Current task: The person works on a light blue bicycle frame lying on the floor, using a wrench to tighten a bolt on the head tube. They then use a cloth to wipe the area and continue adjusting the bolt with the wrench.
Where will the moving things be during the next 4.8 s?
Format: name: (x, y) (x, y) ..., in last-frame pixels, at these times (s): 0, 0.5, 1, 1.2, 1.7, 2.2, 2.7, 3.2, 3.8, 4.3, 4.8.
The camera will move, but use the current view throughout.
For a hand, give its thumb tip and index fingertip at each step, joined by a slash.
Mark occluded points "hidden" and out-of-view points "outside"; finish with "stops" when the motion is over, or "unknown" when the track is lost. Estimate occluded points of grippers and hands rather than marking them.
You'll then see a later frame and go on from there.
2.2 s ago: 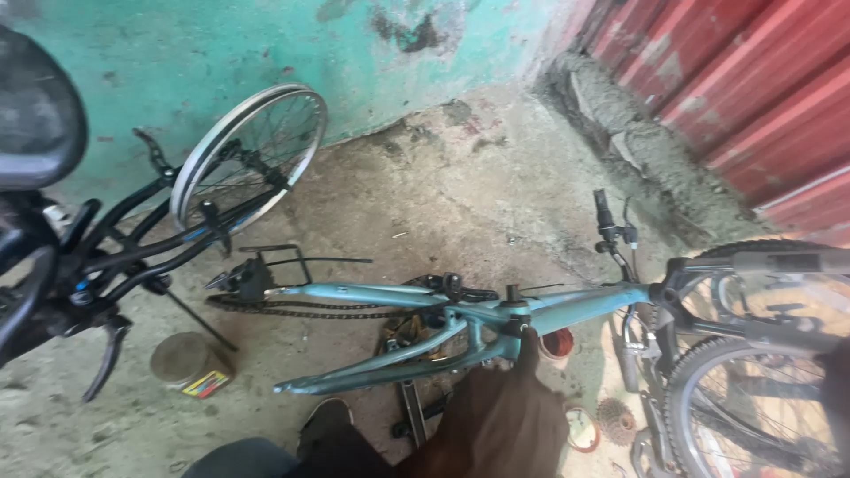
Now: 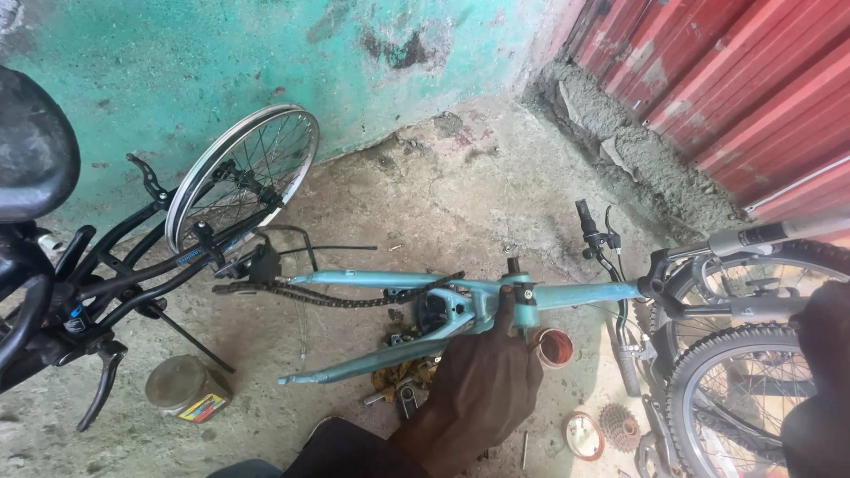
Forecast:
light blue bicycle frame: (498, 303) (490, 315) (496, 273) (500, 258) (506, 255) stops
black bottom bracket cup: hidden hidden hidden hidden hidden hidden (476, 309) (507, 323) (521, 317) (550, 287) (544, 269)
left hand: (536, 354)/(505, 320) (537, 354)/(500, 304) (513, 326)/(499, 331) (491, 325)/(491, 307) (491, 280)/(521, 314) (517, 288)/(530, 324) (461, 271)/(488, 286) (507, 290)/(521, 304) (508, 292)/(524, 285) (463, 247)/(463, 238) (453, 237)/(448, 247)

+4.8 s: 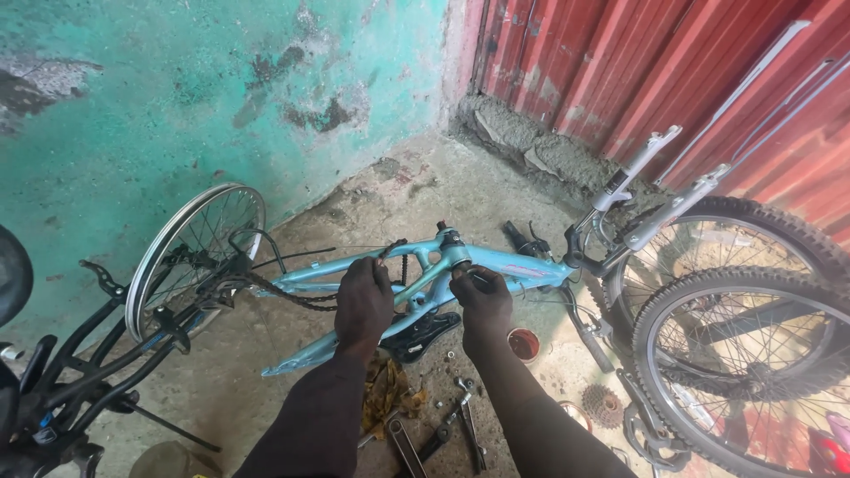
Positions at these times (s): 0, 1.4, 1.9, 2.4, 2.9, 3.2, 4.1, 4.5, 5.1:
right hand: (455, 269)/(473, 269) (468, 269)/(461, 269) (457, 264)/(464, 268) (447, 276)/(471, 264) (451, 272)/(469, 266) (463, 266)/(467, 273) (452, 268)/(460, 274) (481, 262)/(449, 277) (451, 267)/(464, 277)

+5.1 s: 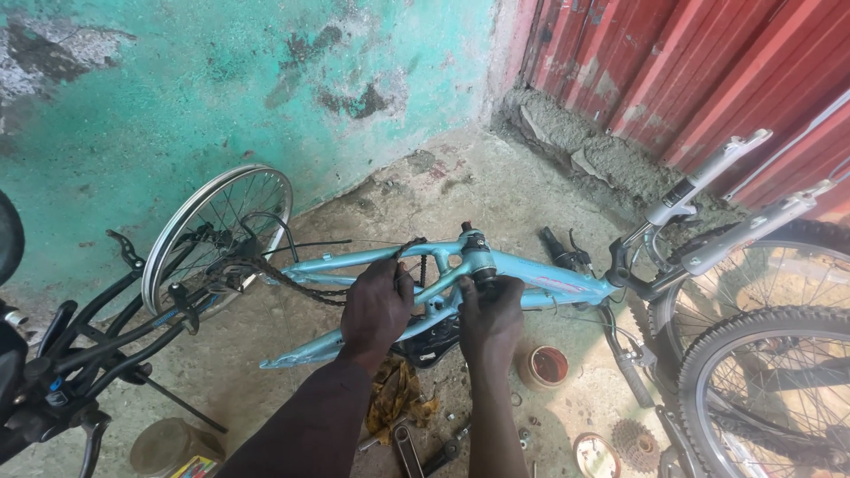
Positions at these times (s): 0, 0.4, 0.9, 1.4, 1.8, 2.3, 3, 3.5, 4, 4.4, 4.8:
right hand: (479, 274)/(493, 286) (475, 273)/(492, 283) (482, 270)/(479, 286) (469, 281)/(500, 278) (472, 283)/(500, 273) (474, 278)/(499, 274) (502, 271)/(497, 278) (473, 284)/(502, 277) stops

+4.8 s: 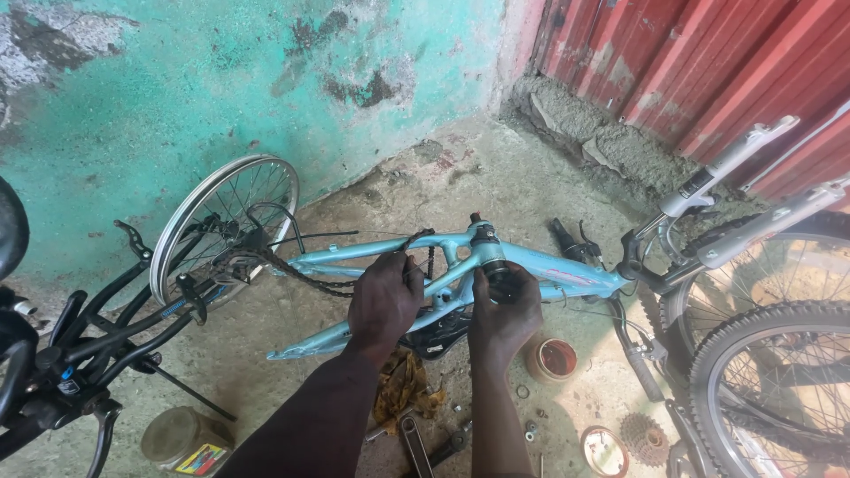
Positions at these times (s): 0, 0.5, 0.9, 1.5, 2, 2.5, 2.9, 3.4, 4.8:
right hand: (480, 274)/(509, 267) (482, 269)/(506, 273) (504, 266)/(503, 269) (488, 268)/(507, 274) (488, 269)/(505, 272) (508, 266)/(503, 270) (504, 265)/(502, 268) (480, 275)/(508, 266) (520, 269)/(479, 282)

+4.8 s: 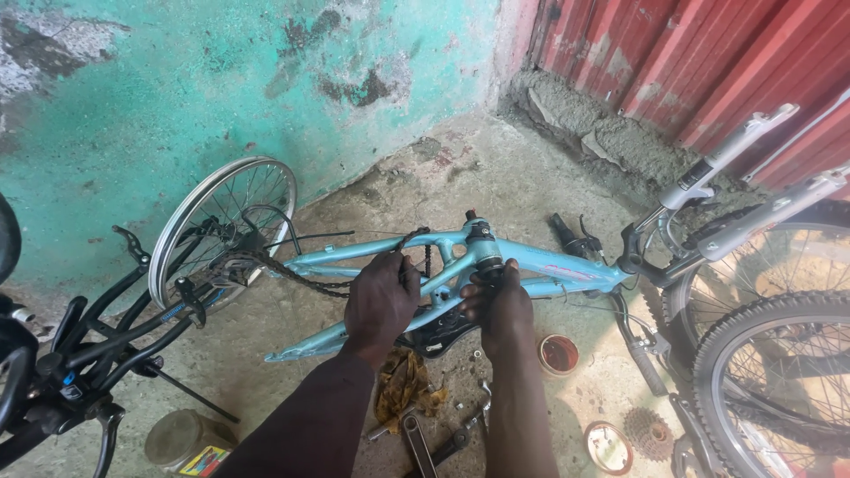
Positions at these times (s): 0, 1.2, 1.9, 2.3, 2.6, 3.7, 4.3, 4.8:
right hand: (517, 265)/(476, 279) (489, 260)/(482, 281) (478, 263)/(500, 275) (480, 264)/(495, 274) (478, 264)/(496, 277) (509, 255)/(474, 279) (499, 256)/(481, 279) (480, 263)/(503, 268)

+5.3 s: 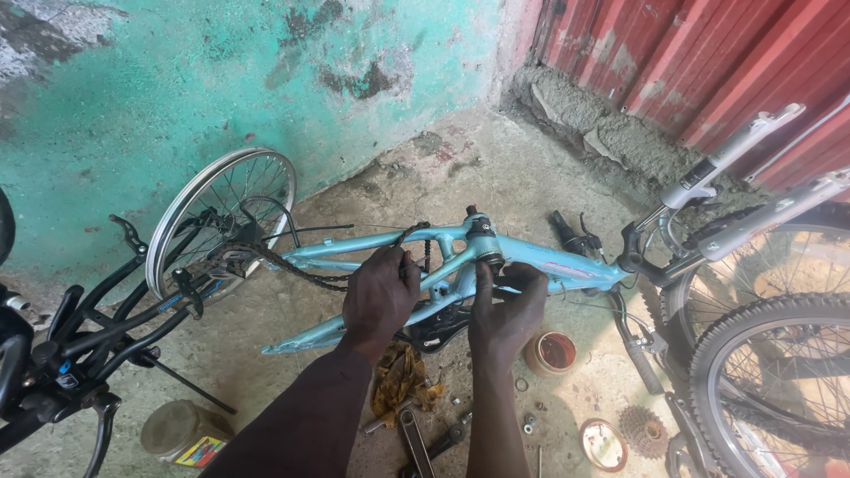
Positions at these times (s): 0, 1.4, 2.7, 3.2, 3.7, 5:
dirty yellow cloth: (406, 378) (417, 398) (490, 436) (429, 472) hidden (531, 436)
left hand: (406, 253)/(403, 272) (400, 402)/(390, 415) (474, 368)/(482, 329) (403, 338)/(436, 324) (451, 344)/(468, 313) (431, 317)/(435, 314)
right hand: (487, 265)/(514, 268) (451, 396)/(448, 390) (527, 392)/(478, 319) (468, 436)/(428, 418) (449, 402)/(449, 330) (568, 327)/(546, 361)

